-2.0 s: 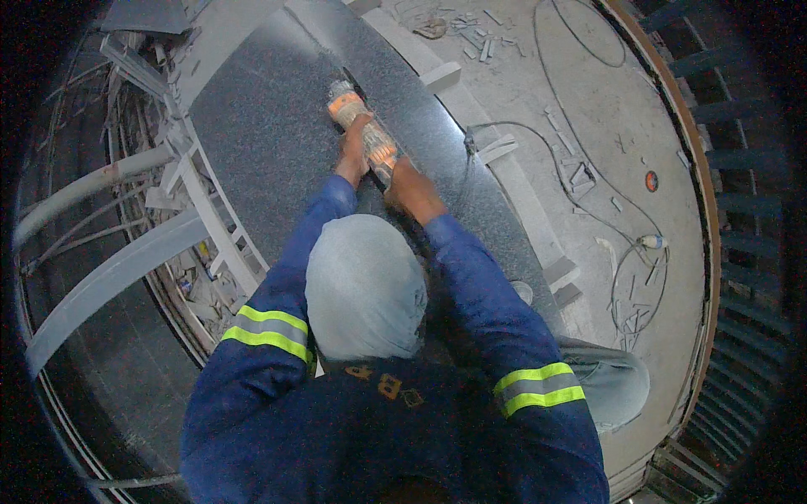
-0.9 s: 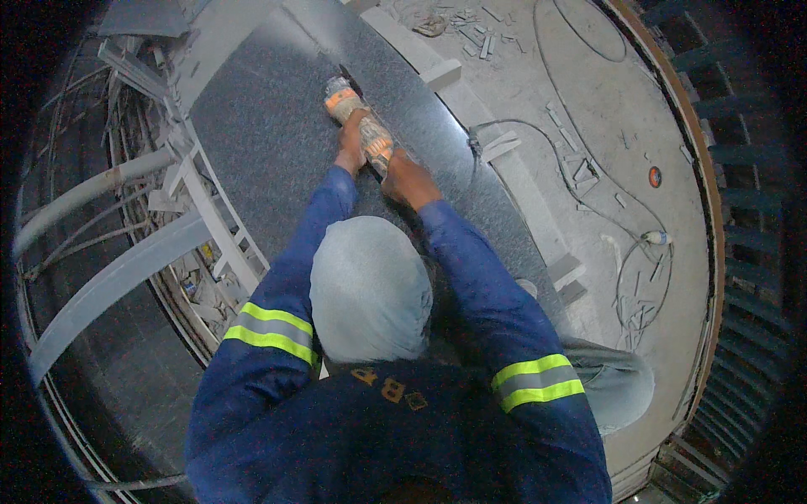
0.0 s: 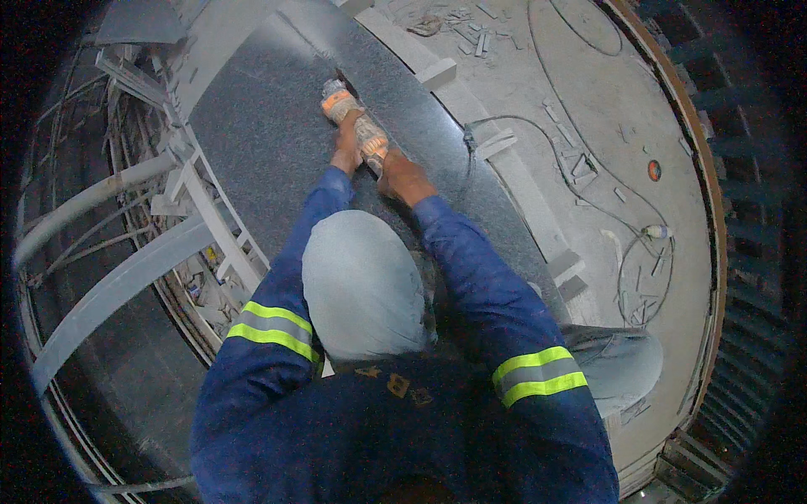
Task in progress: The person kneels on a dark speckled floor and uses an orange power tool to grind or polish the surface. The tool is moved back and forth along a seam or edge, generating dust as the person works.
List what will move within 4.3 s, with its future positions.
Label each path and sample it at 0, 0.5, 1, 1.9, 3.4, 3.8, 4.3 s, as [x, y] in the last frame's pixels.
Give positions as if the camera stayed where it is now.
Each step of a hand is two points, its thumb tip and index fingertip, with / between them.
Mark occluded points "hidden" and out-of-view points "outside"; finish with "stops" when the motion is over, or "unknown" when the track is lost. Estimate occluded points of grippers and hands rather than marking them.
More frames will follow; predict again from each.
orange angle grinder: [357, 122] [364, 128] [368, 133] [368, 136] [370, 139] [359, 126] [365, 132]
left hand: [362, 110]/[367, 114] [367, 115]/[374, 117] [372, 120]/[375, 122] [369, 121]/[373, 124] [373, 127]/[377, 129] [362, 111]/[370, 116] [368, 119]/[373, 121]
right hand: [384, 181]/[393, 162] [393, 187]/[403, 168] [398, 192]/[408, 173] [399, 196]/[410, 174] [401, 201]/[410, 179] [388, 184]/[398, 164] [393, 191]/[403, 173]

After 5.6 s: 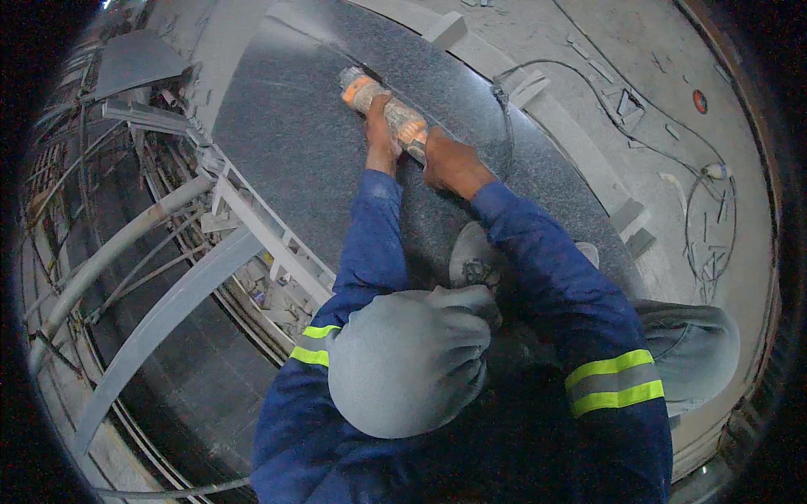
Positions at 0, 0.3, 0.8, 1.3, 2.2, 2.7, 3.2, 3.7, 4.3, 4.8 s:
right hand: [429, 166]/[437, 145] [422, 153]/[426, 133] [430, 164]/[438, 148] [421, 151]/[425, 131] [430, 157]/[433, 137] [426, 156]/[431, 135] [439, 170]/[445, 149] [430, 160]/[437, 136] [431, 153]/[437, 130] [447, 170]/[452, 147]

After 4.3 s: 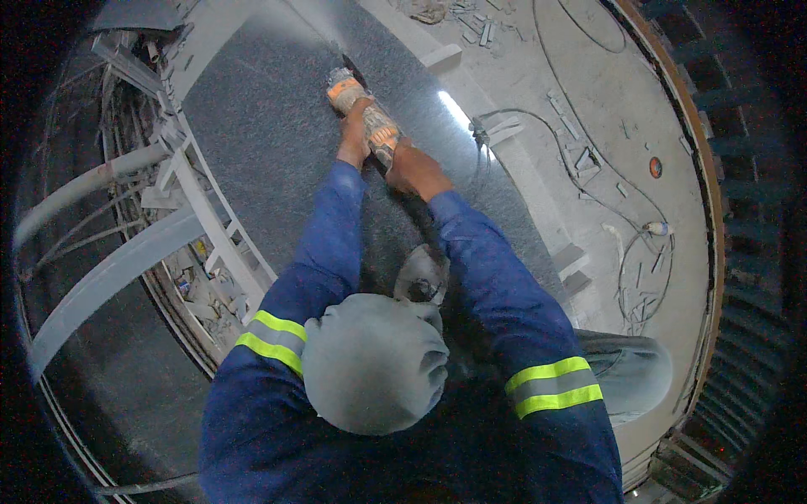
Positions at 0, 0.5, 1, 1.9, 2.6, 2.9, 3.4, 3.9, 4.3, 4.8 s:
orange angle grinder: [364, 115] [375, 127] [369, 118] [373, 126] [373, 126] [373, 123] [376, 128] [369, 118] [376, 130] [376, 129]
left hand: [370, 99]/[375, 103] [379, 116]/[384, 118] [375, 105]/[380, 108] [378, 112]/[383, 114] [377, 111]/[383, 115] [376, 109]/[381, 112] [378, 113]/[383, 116] [374, 103]/[381, 106] [378, 114]/[384, 118] [378, 112]/[384, 116]
right hand: [397, 173]/[407, 152] [410, 192]/[419, 171] [399, 180]/[408, 156] [405, 188]/[416, 165] [403, 188]/[414, 165] [403, 184]/[412, 162] [406, 192]/[415, 168] [397, 179]/[407, 155] [408, 193]/[418, 172] [405, 193]/[415, 168]

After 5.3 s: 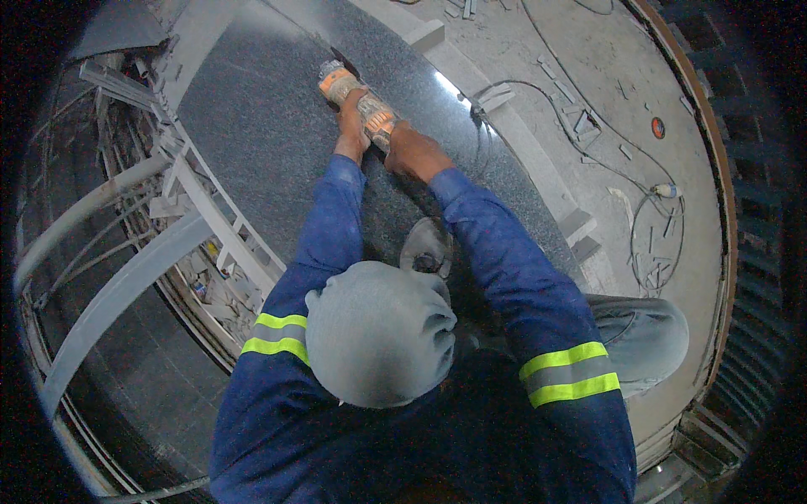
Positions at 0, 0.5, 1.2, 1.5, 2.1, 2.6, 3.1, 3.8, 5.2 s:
left hand: [364, 90]/[370, 91] [371, 98]/[377, 101] [370, 99]/[377, 102] [360, 88]/[369, 93] [366, 91]/[373, 93] [373, 102]/[380, 104] [364, 90]/[369, 92] stops
right hand: [394, 160]/[403, 138] [406, 173]/[415, 151] [407, 171]/[415, 150] [391, 156]/[399, 136] [394, 159]/[400, 140] [406, 178]/[414, 153] [392, 164]/[400, 140] stops

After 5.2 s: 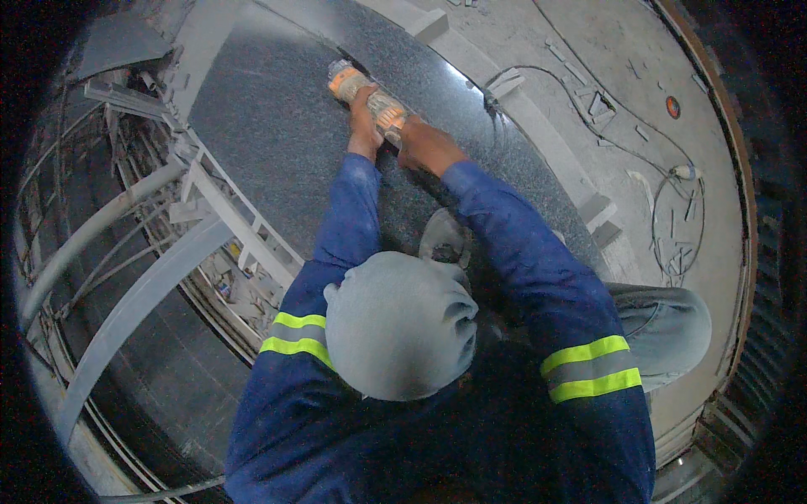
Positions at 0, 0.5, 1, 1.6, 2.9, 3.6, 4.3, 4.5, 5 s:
orange angle grinder: [371, 102] [383, 113] [381, 110] [376, 105] [378, 107] [376, 108] [381, 114] [368, 103] [378, 111]
left hand: [373, 85]/[381, 88] [387, 99]/[392, 101] [383, 96]/[391, 98] [377, 91]/[385, 94] [381, 93]/[387, 96] [378, 92]/[387, 94] [384, 100]/[393, 101] [373, 89]/[382, 92] [381, 95]/[388, 96]
right hand: [406, 161]/[414, 134] [425, 174]/[433, 147] [421, 168]/[429, 143] [417, 161]/[426, 139] [415, 165]/[425, 139] [412, 171]/[421, 140] [419, 176]/[428, 147] [406, 164]/[417, 135] [416, 170]/[427, 144]

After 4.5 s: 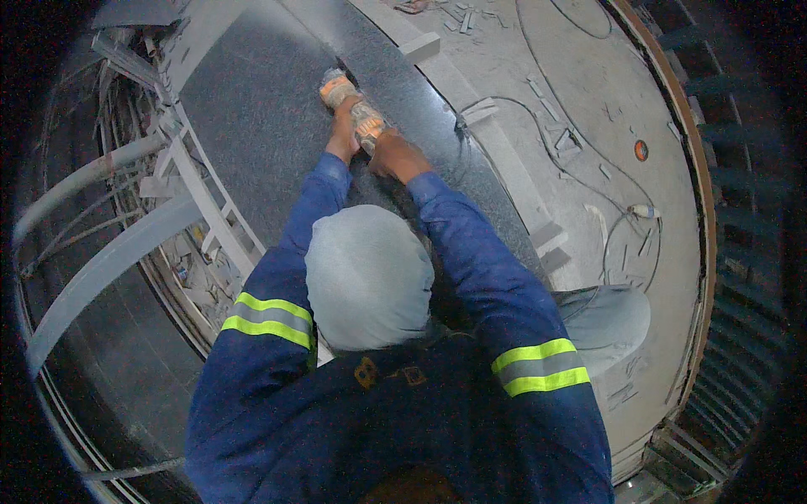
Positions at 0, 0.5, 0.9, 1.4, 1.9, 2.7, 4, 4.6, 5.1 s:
orange angle grinder: [353, 108] [360, 117] [362, 117] [356, 111] [363, 119] [362, 116] [366, 124] [369, 126] [362, 117]
left hand: [360, 96]/[367, 100] [366, 103]/[372, 105] [366, 102]/[372, 105] [361, 97]/[368, 100] [369, 106]/[376, 107] [365, 102]/[373, 106] [371, 110]/[378, 113] [373, 111]/[380, 115] [367, 104]/[375, 106]
right hand: [377, 169]/[391, 144] [385, 176]/[399, 154] [383, 174]/[397, 152] [380, 167]/[392, 147] [390, 168]/[397, 159] [387, 177]/[398, 152] [393, 185]/[404, 162] [397, 186]/[410, 165] [387, 177]/[398, 156]

